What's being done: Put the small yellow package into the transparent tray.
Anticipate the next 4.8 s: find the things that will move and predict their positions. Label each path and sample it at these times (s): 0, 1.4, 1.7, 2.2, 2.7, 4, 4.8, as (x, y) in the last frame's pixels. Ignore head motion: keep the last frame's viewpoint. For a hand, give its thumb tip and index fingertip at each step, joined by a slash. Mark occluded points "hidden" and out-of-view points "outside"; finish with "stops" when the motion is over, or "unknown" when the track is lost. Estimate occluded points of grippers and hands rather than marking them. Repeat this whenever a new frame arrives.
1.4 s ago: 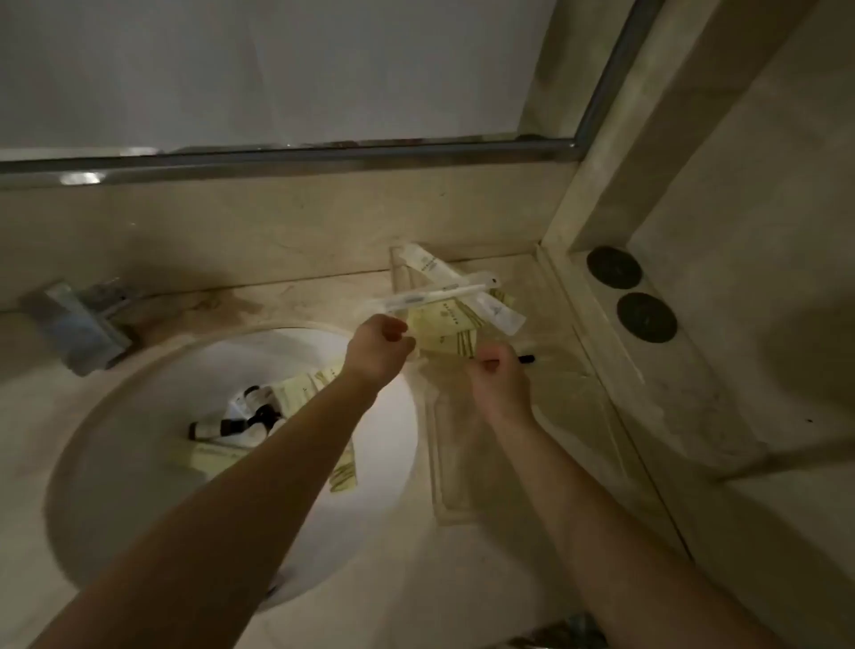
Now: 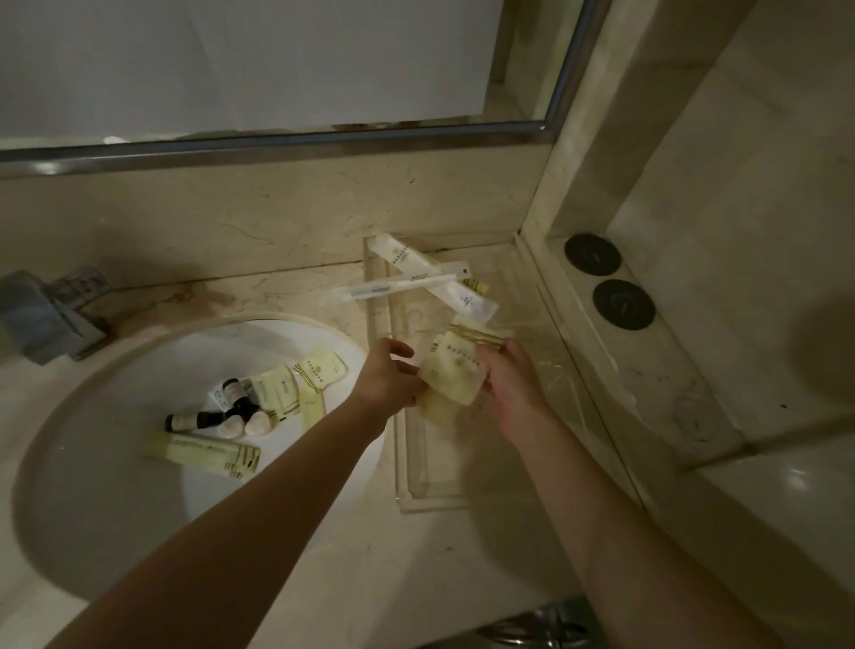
transparent tray: (488, 422) (359, 517) (296, 573) (264, 593) stops
small yellow package: (442, 399) (285, 594) outside (163, 643) outside outside hidden
small yellow package: (458, 363) (321, 593) outside (226, 592) (214, 620) outside hidden
left hand: (424, 386)/(414, 358) (264, 543)/(273, 533) (176, 612)/(186, 605) outside outside/(151, 616) outside/(192, 621) (253, 389)/(257, 383)
right hand: (469, 347)/(470, 339) (317, 560)/(309, 543) (236, 629)/(232, 610) (221, 569)/(211, 563) (195, 589)/(187, 602) (202, 648)/(211, 610) (316, 395)/(312, 393)

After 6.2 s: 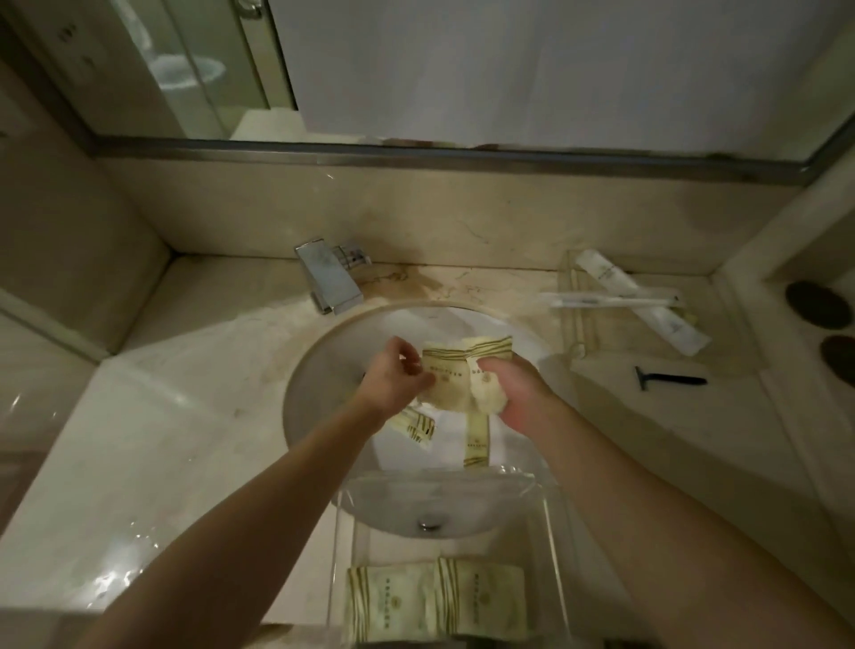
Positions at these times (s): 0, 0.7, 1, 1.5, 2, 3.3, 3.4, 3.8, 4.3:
small yellow package: (448, 379) (406, 498) (399, 581) (404, 592) (398, 596) stops
small yellow package: (489, 372) (487, 473) (490, 583) (491, 594) stops
long yellow package: (407, 423) (407, 423) (407, 423) (407, 423) (407, 423) (392, 409) (388, 413) (417, 410) (454, 398)
long white package with gold stripes: hidden hidden hidden hidden hidden (410, 448) (409, 440) (415, 420) (444, 403)
left hand: (431, 378)/(422, 362) (365, 477)/(402, 461) (367, 559)/(389, 541) (400, 632)/(412, 554) (427, 546)/(412, 496) (391, 420)/(390, 422) (392, 419)/(386, 419) (416, 428)/(412, 415) (417, 402)/(429, 390)
right hand: (473, 368)/(471, 359) (468, 480)/(464, 472) (474, 588)/(462, 566) (472, 614)/(468, 577) (441, 544)/(464, 528) (392, 430)/(399, 407) (394, 418)/(401, 400) (417, 385)/(414, 397) (470, 375)/(461, 370)

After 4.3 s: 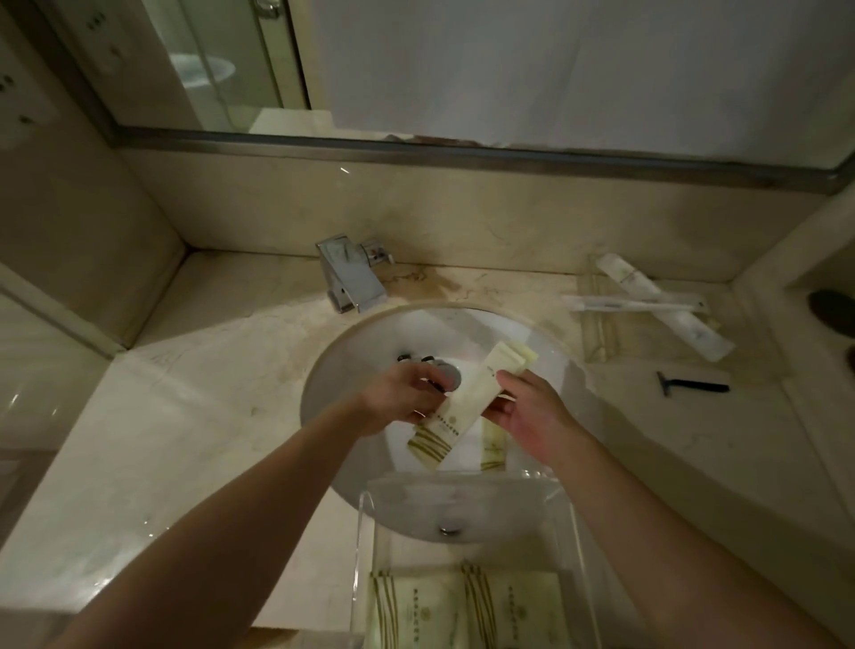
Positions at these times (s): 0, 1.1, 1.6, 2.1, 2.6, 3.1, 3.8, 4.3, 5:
long yellow package: (478, 399) (462, 412) (446, 531) (449, 550) stops
long white package with gold stripes: (466, 404) (513, 450) (511, 490) (482, 490) (451, 510) (450, 510) (459, 515) stops
long yellow package: hidden hidden hidden hidden hidden hidden hidden (719, 314) (651, 292)
left hand: (441, 402)/(453, 390) (421, 431)/(434, 427) (402, 526)/(420, 516) (411, 539)/(413, 532) (416, 554)/(410, 524) (416, 560)/(411, 530) (477, 431)/(467, 429) (517, 433)/(507, 427) (514, 427)/(514, 423)
right hand: (495, 376)/(484, 371) (533, 434)/(533, 431) (534, 461)/(529, 477) (527, 489)/(525, 481) (488, 515)/(502, 502) (486, 504)/(506, 490) (547, 435)/(544, 438) (642, 351)/(642, 349) (695, 321)/(697, 317)

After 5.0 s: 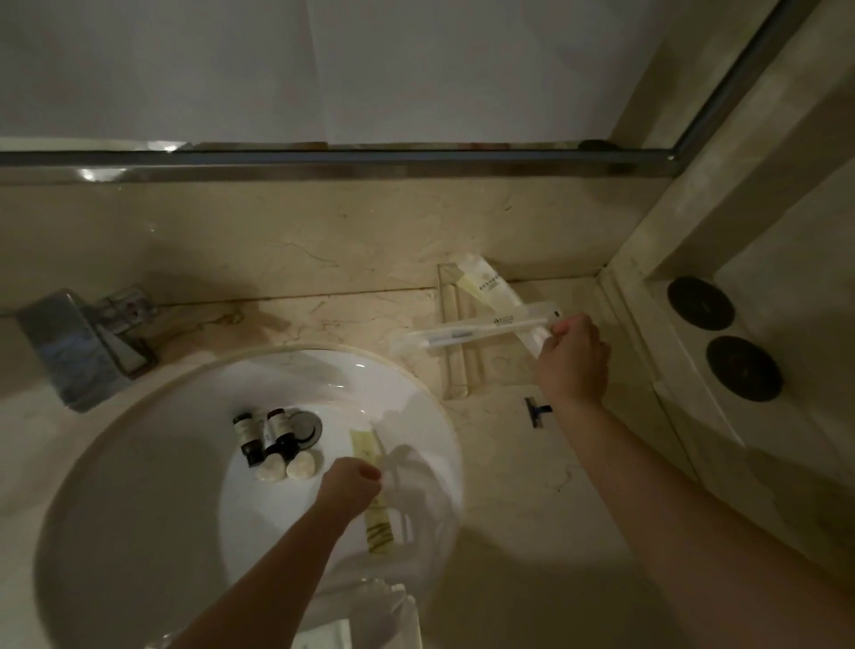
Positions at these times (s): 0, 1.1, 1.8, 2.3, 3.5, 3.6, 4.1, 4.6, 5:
long yellow package: (371, 491) (373, 447) (303, 525) (245, 630) (274, 626) stops
long yellow package: (501, 310) (550, 360) (384, 498) (365, 577) (303, 636) (296, 635) (292, 646) outside outside
left hand: (376, 489)/(380, 479) (368, 450)/(387, 436) (262, 568)/(287, 550) outside outside outside outside outside/(146, 635) (267, 585)/(230, 578)
right hand: (555, 336)/(557, 330) (506, 400)/(508, 387) (345, 578)/(358, 535) (337, 596)/(330, 597) outside outside outside/(356, 648) (313, 647)/(339, 632) (314, 597)/(334, 607)

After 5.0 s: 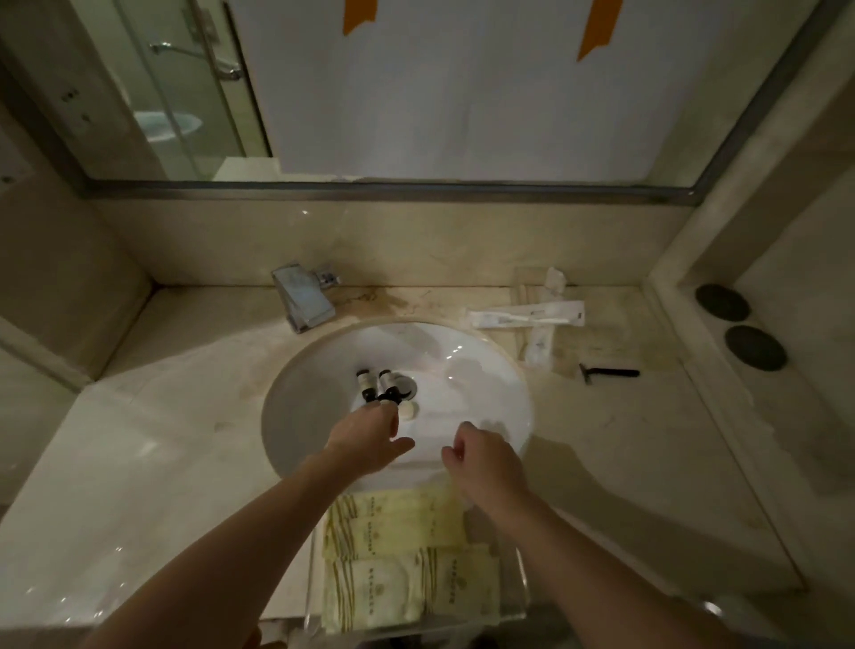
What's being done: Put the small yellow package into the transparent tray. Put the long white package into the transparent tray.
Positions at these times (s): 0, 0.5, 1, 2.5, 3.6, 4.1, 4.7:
long white toothbrush package: (528, 316) (528, 316) (531, 314) (418, 382) (415, 456) (405, 478) (419, 449)
long white package: (545, 321) (545, 321) (546, 318) (446, 409) (402, 496) stops
left hand: (414, 437)/(393, 429) (491, 365)/(481, 352) (516, 324)/(523, 299) (434, 411)/(440, 401) (399, 466)/(401, 469) (417, 479)/(415, 472) (387, 428)/(383, 425)
right hand: (446, 441)/(457, 450) (538, 387)/(538, 386) (539, 347)/(544, 355) (475, 386)/(475, 384) (465, 470)/(476, 474) (483, 398)/(464, 424) (451, 475)/(462, 478)

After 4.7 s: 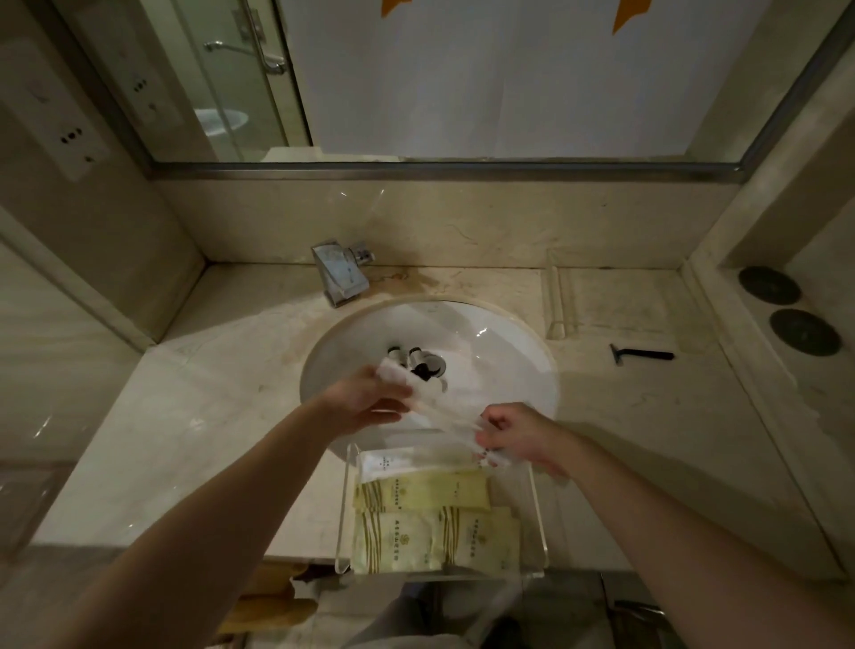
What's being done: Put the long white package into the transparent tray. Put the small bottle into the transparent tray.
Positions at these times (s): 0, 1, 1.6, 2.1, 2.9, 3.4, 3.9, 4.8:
long white toothbrush package: (444, 412) (429, 477) (426, 484) stops
small dark bottle: (397, 357) (397, 357) (397, 357) (397, 357) (394, 364) (399, 364) (405, 366) (374, 362)
small dark bottle: (419, 363) (419, 363) (419, 363) (419, 363) (419, 366) (428, 380) (428, 356) (395, 388)
left hand: (414, 391)/(411, 388) (380, 477)/(377, 450) (388, 376)/(379, 373) (390, 364)/(390, 353) (397, 364)/(398, 361) (405, 369)/(400, 351) (411, 378)/(404, 359) (369, 368)/(368, 358)
right hand: (475, 440)/(485, 442) (472, 467)/(480, 450) (448, 393)/(453, 393) (427, 380)/(428, 371) (421, 376)/(420, 380) (436, 385)/(438, 367) (450, 373)/(442, 362) (400, 392)/(396, 390)

